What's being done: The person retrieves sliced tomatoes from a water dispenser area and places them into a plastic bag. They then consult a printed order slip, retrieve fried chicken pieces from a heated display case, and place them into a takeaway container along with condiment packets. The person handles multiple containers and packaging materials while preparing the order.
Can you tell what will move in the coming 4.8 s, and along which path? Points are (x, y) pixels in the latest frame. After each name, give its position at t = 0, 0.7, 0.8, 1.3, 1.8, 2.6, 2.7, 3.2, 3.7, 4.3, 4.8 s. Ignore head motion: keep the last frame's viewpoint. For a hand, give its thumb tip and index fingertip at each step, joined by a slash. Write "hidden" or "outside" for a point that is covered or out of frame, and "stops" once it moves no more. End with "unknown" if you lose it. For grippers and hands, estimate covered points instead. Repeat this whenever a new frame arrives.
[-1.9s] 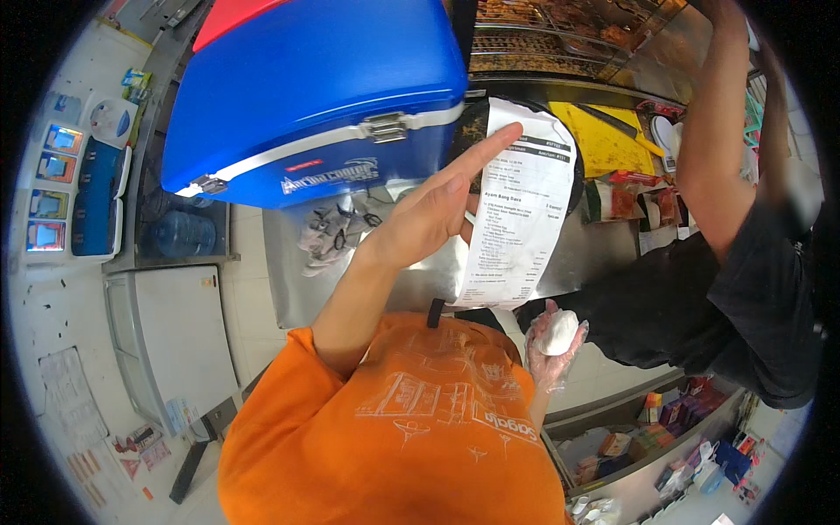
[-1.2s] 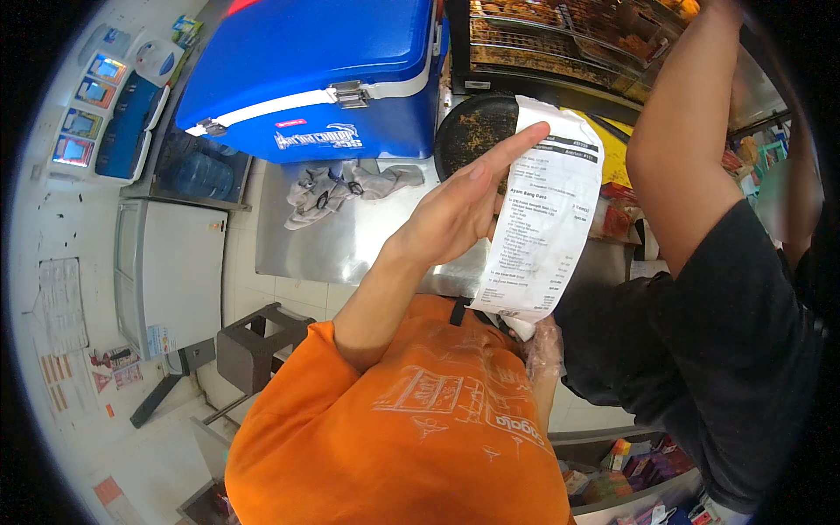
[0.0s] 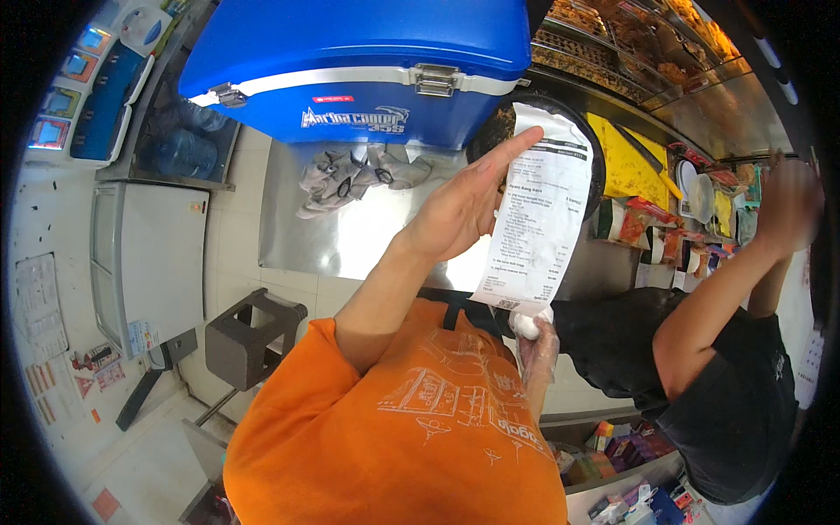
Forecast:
printed order slip: (538, 214) (492, 212) (492, 215) (438, 247) stops
wrapped rice ball: (528, 323) (514, 315) (518, 312) (458, 231) (451, 211) stops
red takeaway box with rice and sauce: (623, 223) (623, 223) (623, 223) (623, 223) (623, 223) (631, 224) (634, 224) (653, 229) stops
left hand: (494, 158)/(537, 133) (467, 203)/(498, 149) (466, 211)/(492, 155) (428, 243)/(433, 201) (467, 248)/(471, 227) (586, 222)/(577, 206) (590, 222)/(580, 206) (587, 260)/(576, 243) (556, 400)/(541, 402) (583, 361)/(571, 359) (577, 354)/(569, 350)
right hand: (538, 318)/(536, 306) (528, 307)/(524, 306) (528, 307)/(526, 303) (464, 233)/(475, 228) (539, 275)/(538, 277) (688, 272)/(694, 274) (690, 274)/(696, 275) (746, 168)/(744, 165) (715, 140)/(715, 134) (714, 142)/(713, 136) (716, 149)/(713, 143)

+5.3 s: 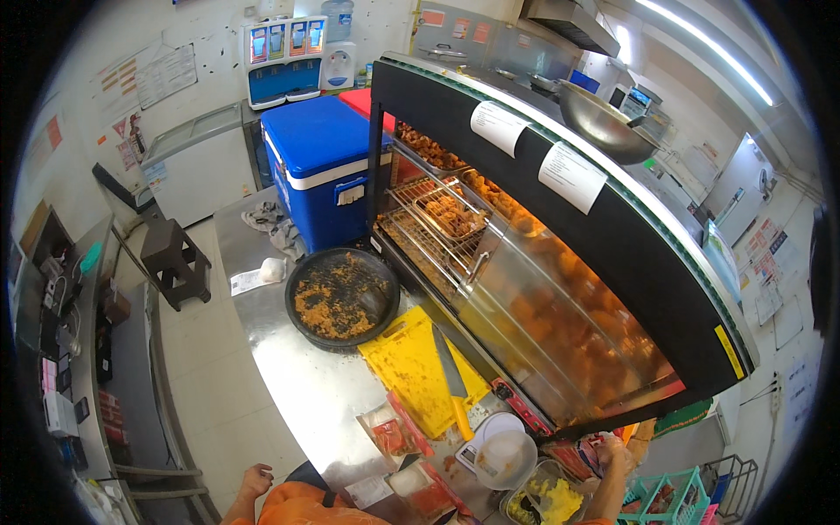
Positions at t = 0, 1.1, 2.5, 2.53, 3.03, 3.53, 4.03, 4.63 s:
printed order slip: (248, 280) (248, 280) (248, 280) (248, 280) (283, 277) (262, 288) (266, 232) (259, 230)
wrapped rice ball: (273, 269) (273, 269) (233, 294) (235, 301) hidden hidden hidden hidden
red takeaway box: (577, 457) (277, 391) (242, 288) (246, 296) (309, 380) (340, 381) stops
fried chicken piece: hidden hidden hidden hidden hidden hidden (498, 225) (325, 398)
left hand: (267, 475)/(269, 471) (268, 394)/(281, 391) (233, 297)/(248, 288) (239, 307)/(258, 298) (274, 289)/(279, 274) (263, 292)/(268, 271) (256, 252)/(261, 217) (250, 261)/(259, 212)
right hand: (596, 445)/(596, 439) (281, 426)/(293, 410) (241, 283)/(254, 288) (240, 294)/(253, 299) (295, 367)/(318, 378) (289, 339)/(301, 351) (466, 232)/(479, 233) (348, 373)/(366, 374)

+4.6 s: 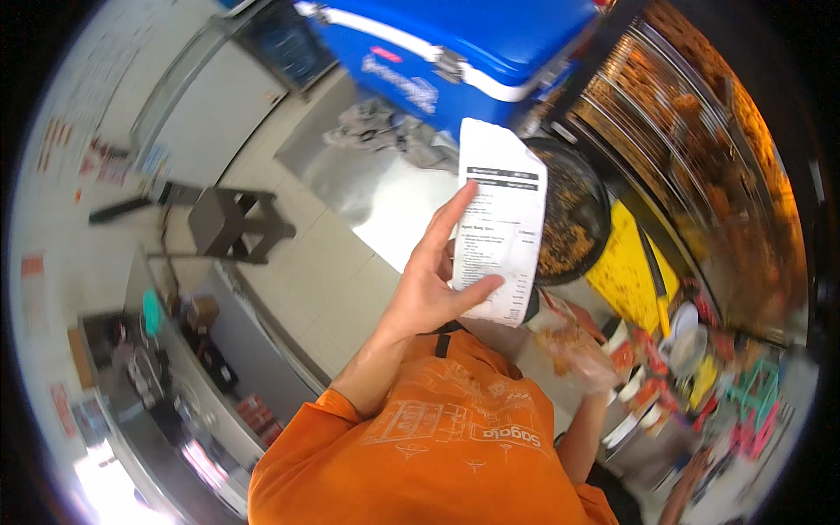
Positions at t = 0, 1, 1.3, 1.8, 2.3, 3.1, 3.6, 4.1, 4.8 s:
printed order slip: (499, 223) (687, 365) (690, 386) (660, 393) (706, 376) (517, 326) (532, 325) (530, 325) (688, 422)
red takeaway box: (562, 315) (562, 315) (562, 315) (562, 315) (562, 315) (562, 315) (569, 314) (567, 306) (587, 307)
fried chicken piece: (562, 345) (585, 328) (592, 323) stops
serving tongs: hidden (694, 383) (686, 375) (687, 370) (687, 367) (694, 389) (583, 315) (567, 317) (689, 378)
scrambled egg portion: hidden hidden hidden hidden hidden hidden (569, 316) (550, 305) (550, 305)
left hand: (496, 279)/(472, 182) (653, 376)/(677, 337) (677, 377)/(684, 365) (665, 388)/(660, 378) (691, 370)/(699, 355) (505, 309)/(498, 292) (545, 321)/(527, 307) (534, 315)/(528, 298) (667, 422)/(686, 395)
right hand: (593, 320)/(597, 305) (681, 397)/(678, 398) (680, 384)/(682, 385) (686, 376)/(696, 370) (685, 366)/(686, 364) (691, 386)/(691, 385) (575, 312)/(577, 311) (558, 325)/(584, 305) (689, 380)/(689, 375)

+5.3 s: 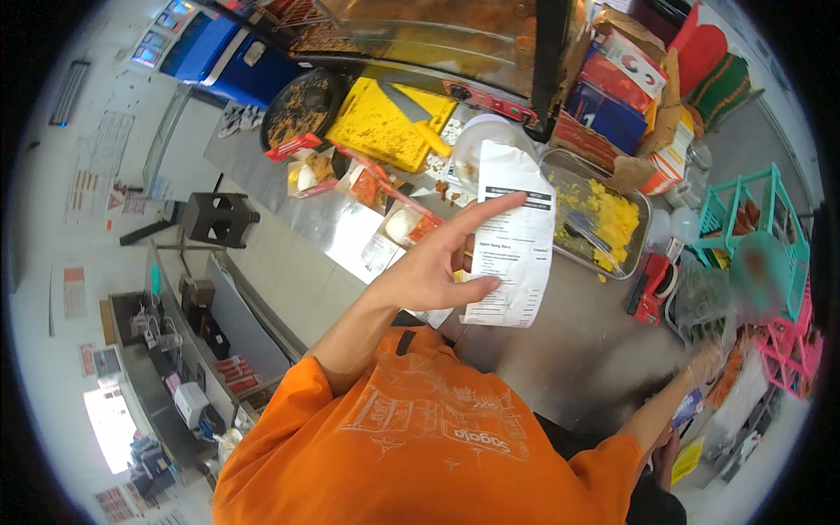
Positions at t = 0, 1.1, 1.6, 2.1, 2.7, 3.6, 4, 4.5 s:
printed order slip: (512, 236) (326, 211) (307, 201) (307, 346) (319, 251) (231, 242) (230, 229) (382, 191)
red sauce packet: (726, 371) (450, 317) hidden hidden (461, 249) (312, 149) hidden hidden
left hand: (491, 287)/(519, 198) (308, 179)/(321, 181) (292, 185)/(294, 185) (303, 336)/(298, 327) (318, 274)/(289, 233) (214, 240)/(230, 222) (210, 227)/(231, 205) (345, 240)/(351, 155)
right hand: (707, 344)/(711, 342) (441, 318)/(452, 315) (712, 368)/(708, 365) (739, 302)/(738, 301) (471, 243)/(459, 227) (316, 149)/(309, 146) (312, 177)/(322, 172) (425, 241)/(434, 242)

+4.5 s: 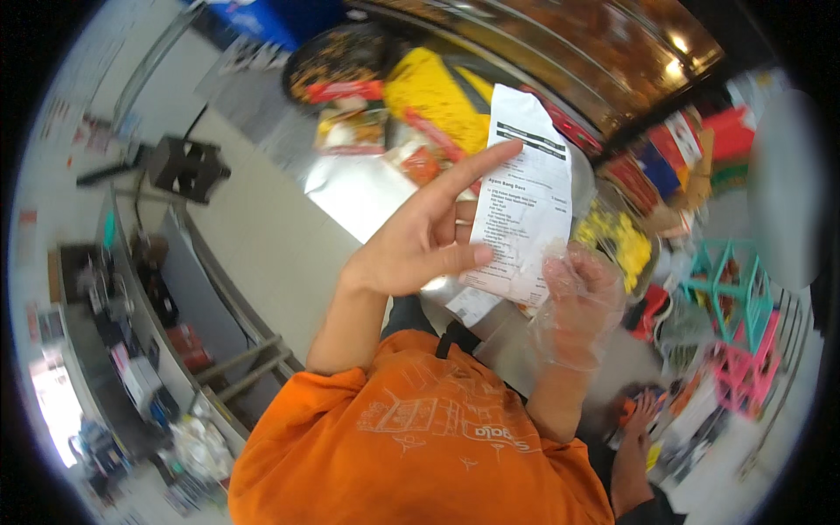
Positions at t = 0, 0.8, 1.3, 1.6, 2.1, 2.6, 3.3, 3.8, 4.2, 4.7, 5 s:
printed order slip: (525, 197) (642, 320) (601, 319) (521, 332) (196, 226) (143, 128) (148, 62) (191, 0) outside outside outside
left hand: (488, 251)/(508, 143) (609, 356)/(648, 307) (572, 348)/(608, 305) (499, 367)/(528, 314) (206, 266)/(190, 218) (149, 155)/(138, 127) (141, 80)/(146, 61) (179, 14)/outside outside (268, 6)/(268, 9) (263, 7)/(262, 8)
right hand: (545, 261)/(551, 264) (713, 345)/(706, 343) (662, 334)/(661, 332) (551, 334)/(555, 324) (320, 224)/(329, 210) (258, 137)/(269, 132) (152, 58)/(153, 54) outside outside outside outside

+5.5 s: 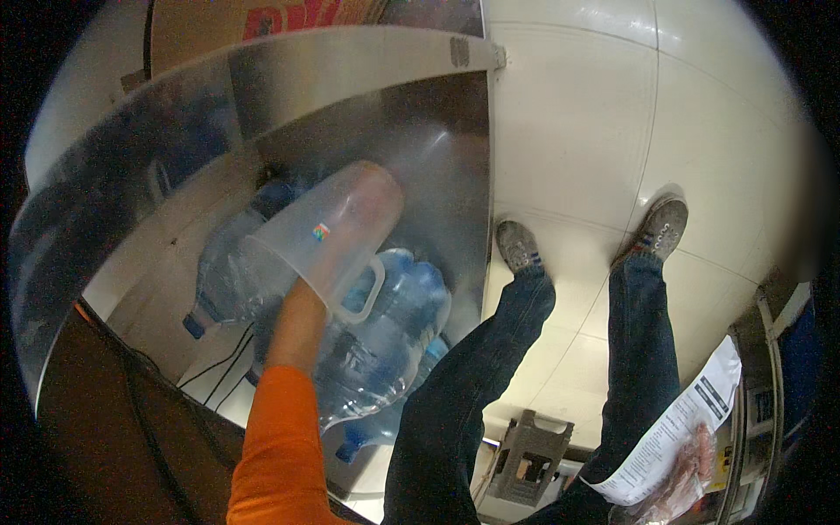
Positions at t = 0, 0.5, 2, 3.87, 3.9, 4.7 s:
printed order slip: (672, 427) outside outside hidden hidden hidden
clear plastic pitcher: (328, 236) (333, 262) hidden hidden hidden hidden
orange-red condiment packet: hidden (298, 292) outside hidden hidden hidden
left hand: (352, 239)/(345, 232) (300, 296)/(295, 290) outside unknown
right hand: (699, 458)/(704, 427) outside outside unknown

